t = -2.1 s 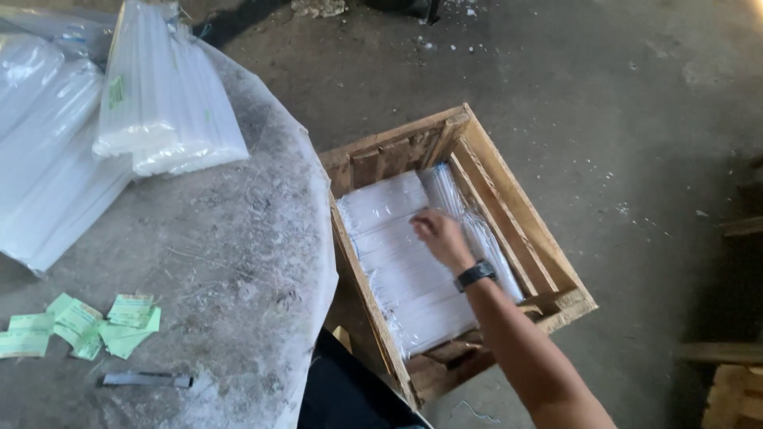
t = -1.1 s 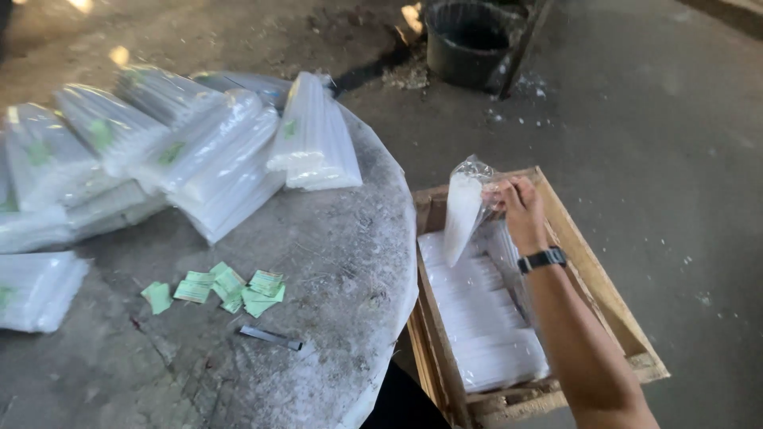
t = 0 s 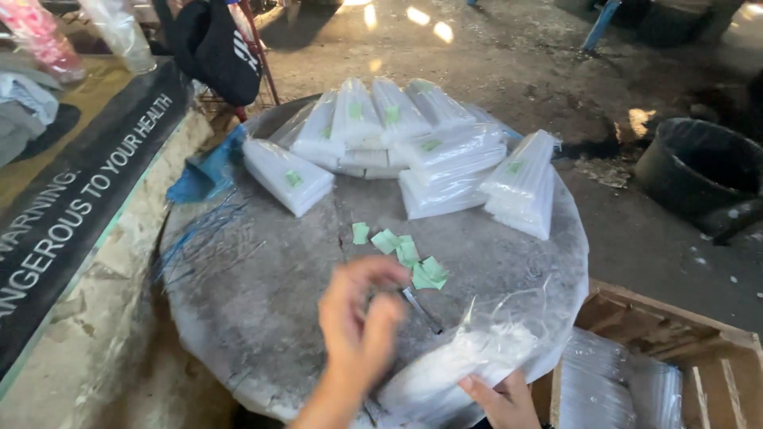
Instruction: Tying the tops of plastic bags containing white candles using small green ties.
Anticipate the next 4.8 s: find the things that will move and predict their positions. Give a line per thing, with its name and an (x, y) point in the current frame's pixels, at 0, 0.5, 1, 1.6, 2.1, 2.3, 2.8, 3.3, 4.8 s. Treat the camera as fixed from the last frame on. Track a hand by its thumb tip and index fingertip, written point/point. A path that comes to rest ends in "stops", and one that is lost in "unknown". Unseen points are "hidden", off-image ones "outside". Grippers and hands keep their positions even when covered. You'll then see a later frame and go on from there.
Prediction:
clear plastic bag of white candles: (459, 363) (463, 361) (438, 316) (447, 335) (436, 333) (439, 335) (433, 339) (426, 333) (447, 353)
small green paper label: (360, 232) (383, 239) (364, 217) (438, 258) (431, 267) (427, 280) (422, 285) (411, 348) (424, 377)
left hand: (390, 288)/(397, 273) (379, 238)/(370, 235) (357, 214)/(353, 223) (442, 247)/(434, 259) (441, 251)/(434, 253) (433, 268)/(426, 274) (441, 285)/(422, 302) (441, 270)/(432, 217) (491, 248)/(467, 251)
right hand: (464, 375)/(492, 378) (464, 374)/(456, 358) (446, 317)/(469, 341) (482, 312)/(461, 269) (437, 316)/(441, 288) (433, 309)/(434, 286) (441, 314)/(429, 274) (454, 304)/(431, 277) (455, 323)/(440, 288)

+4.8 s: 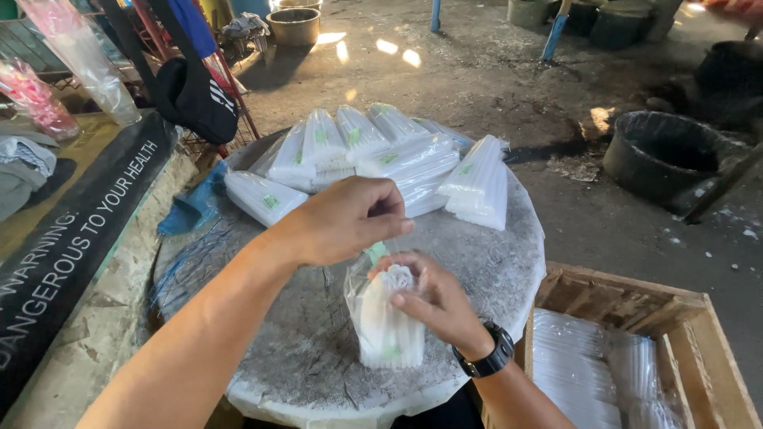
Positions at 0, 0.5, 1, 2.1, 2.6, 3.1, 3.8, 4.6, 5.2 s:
left hand: (406, 222)/(393, 229) (366, 289)/(356, 274) (404, 310)/(388, 274) (420, 268)/(403, 277) (401, 267)/(388, 232) (406, 273)/(404, 261) (394, 269)/(388, 275) (390, 260)/(386, 243) (389, 353)/(381, 303)
right hand: (392, 288)/(383, 265) (404, 264)/(391, 277) (395, 259)/(371, 274) (414, 317)/(392, 278) (380, 306)/(372, 301) (364, 320)/(364, 310) (362, 318)/(366, 300) (378, 270)/(368, 287) (392, 294)/(385, 312)

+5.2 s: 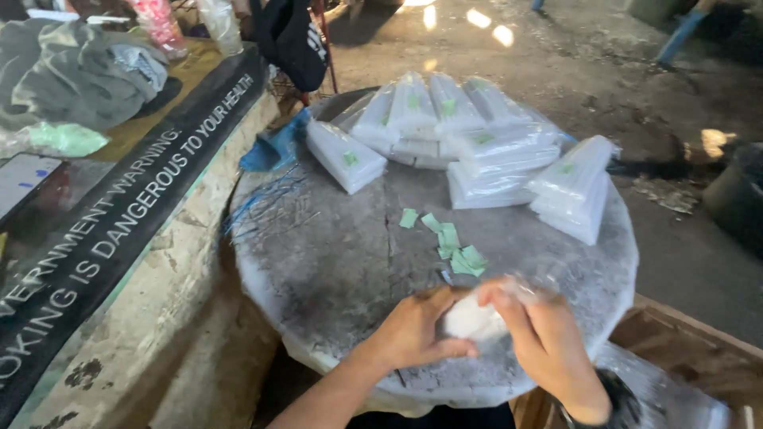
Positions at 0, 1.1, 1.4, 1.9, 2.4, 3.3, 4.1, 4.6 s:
clear plastic bag of white candles: (479, 315) (490, 342) (482, 318) (466, 334) (481, 325) (491, 317) (469, 310) (471, 315)
small green paper label: hidden hidden hidden hidden hidden (483, 356) (462, 349) (462, 356)
thin pale string tie: hidden (288, 211) (303, 162) (337, 153) (380, 198) (461, 281) (455, 272) (454, 296)
left hand: (472, 351)/(467, 294) (284, 202)/(287, 207) (300, 126)/(305, 131) (358, 123)/(361, 132) (483, 262)/(484, 260) (452, 269)/(457, 267) (431, 278)/(446, 281) (441, 337)/(444, 341)
right hand: (499, 291)/(482, 308) (537, 344)/(507, 361) (511, 311)/(490, 326) (483, 341)/(472, 329) (493, 299)/(469, 288) (504, 266)/(480, 279) (486, 237)/(476, 255) (469, 255)/(491, 269)

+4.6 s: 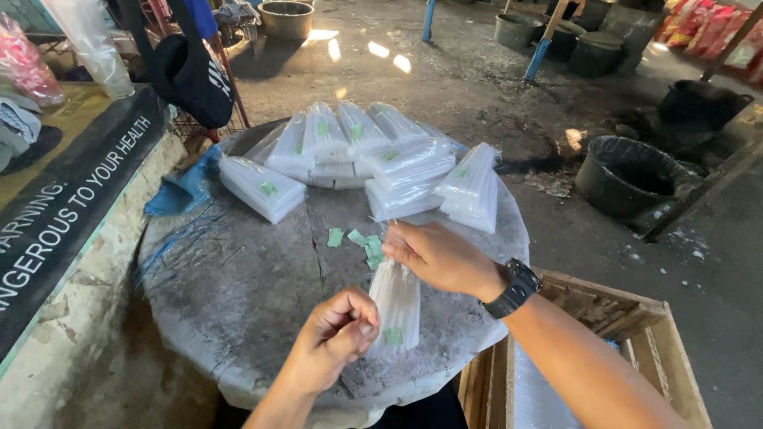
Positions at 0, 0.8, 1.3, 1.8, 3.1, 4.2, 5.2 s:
clear plastic bag of white candles: (395, 300) outside (402, 266) (385, 323) (394, 342) (414, 329) (397, 290)
small green paper label: (392, 337) hidden hidden hidden hidden (408, 356) hidden
thin pale string tie: (377, 286) (391, 327) (396, 258) (378, 275) hidden (401, 290) (395, 270)
left hand: (371, 323)/(373, 326) (361, 311)/(368, 322) (367, 275)/(373, 282) (338, 275)/(346, 281) (416, 296)/(398, 307) (394, 326)/(386, 332) (413, 315)/(405, 316)
right hand: (384, 249)/(405, 258) (456, 372)/(439, 367) (417, 246)/(425, 242) (397, 261)/(387, 268) (368, 267)/(374, 288) (405, 280)/(400, 281) (414, 262)/(411, 252)

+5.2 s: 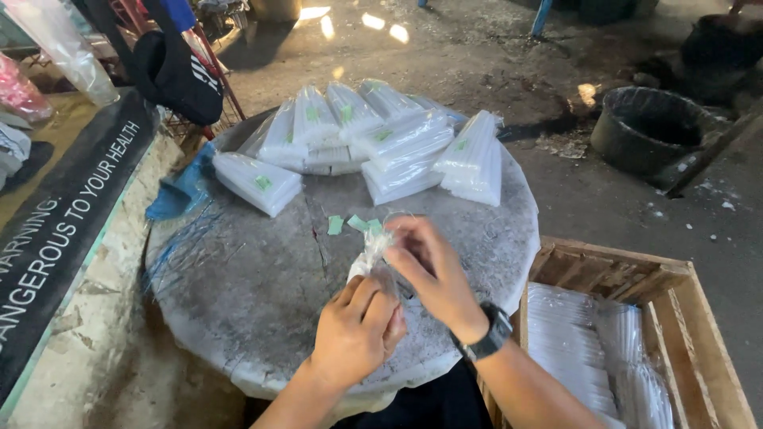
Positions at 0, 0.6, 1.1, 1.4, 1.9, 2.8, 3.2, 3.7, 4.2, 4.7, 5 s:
clear plastic bag of white candles: (378, 279) (363, 300) (362, 295) (366, 292) (373, 301) (364, 300) (363, 301) (366, 300) (369, 299) stops
thin pale string tie: (374, 259) (368, 250) (363, 249) (398, 254) (358, 253) (357, 246) (355, 248) (359, 246) (367, 257) (375, 268) (381, 273)
left hand: (396, 304)/(389, 304) (364, 243)/(366, 269) (355, 227)/(362, 250) (287, 242)/(289, 230) (359, 264)/(359, 266) (350, 236)/(349, 232) (340, 236)/(346, 252) (345, 234)/(356, 254) (351, 250)/(348, 258) (348, 240)/(344, 236) (356, 255)/(361, 261)
right hand: (392, 249)/(391, 238) (365, 247)/(367, 250) (356, 252)/(363, 254) (362, 251)/(356, 251) (367, 246)/(360, 254) (362, 238)/(359, 248) (360, 239)/(359, 245) (369, 254)/(365, 242) (392, 266)/(395, 271) (398, 311)/(416, 327) (409, 302)/(420, 309)

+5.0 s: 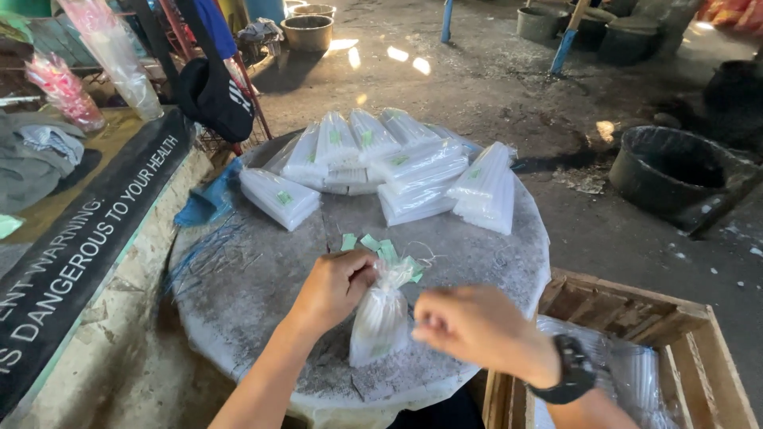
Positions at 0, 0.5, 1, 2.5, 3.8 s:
clear plastic bag of white candles: (381, 315) (369, 318) (364, 310) stops
small green paper label: (379, 350) (371, 347) stops
thin pale string tie: (391, 288) (370, 281) (346, 261) (370, 260) (376, 265)
left hand: (369, 270)/(373, 276) (367, 273)/(369, 278) (321, 269)/(330, 278) (362, 258)/(364, 255) (367, 263)/(367, 270)
right hand: (416, 318)/(426, 325) (381, 288)/(375, 295) (379, 276)/(373, 280) (373, 260)/(372, 267) (388, 264)/(391, 268)

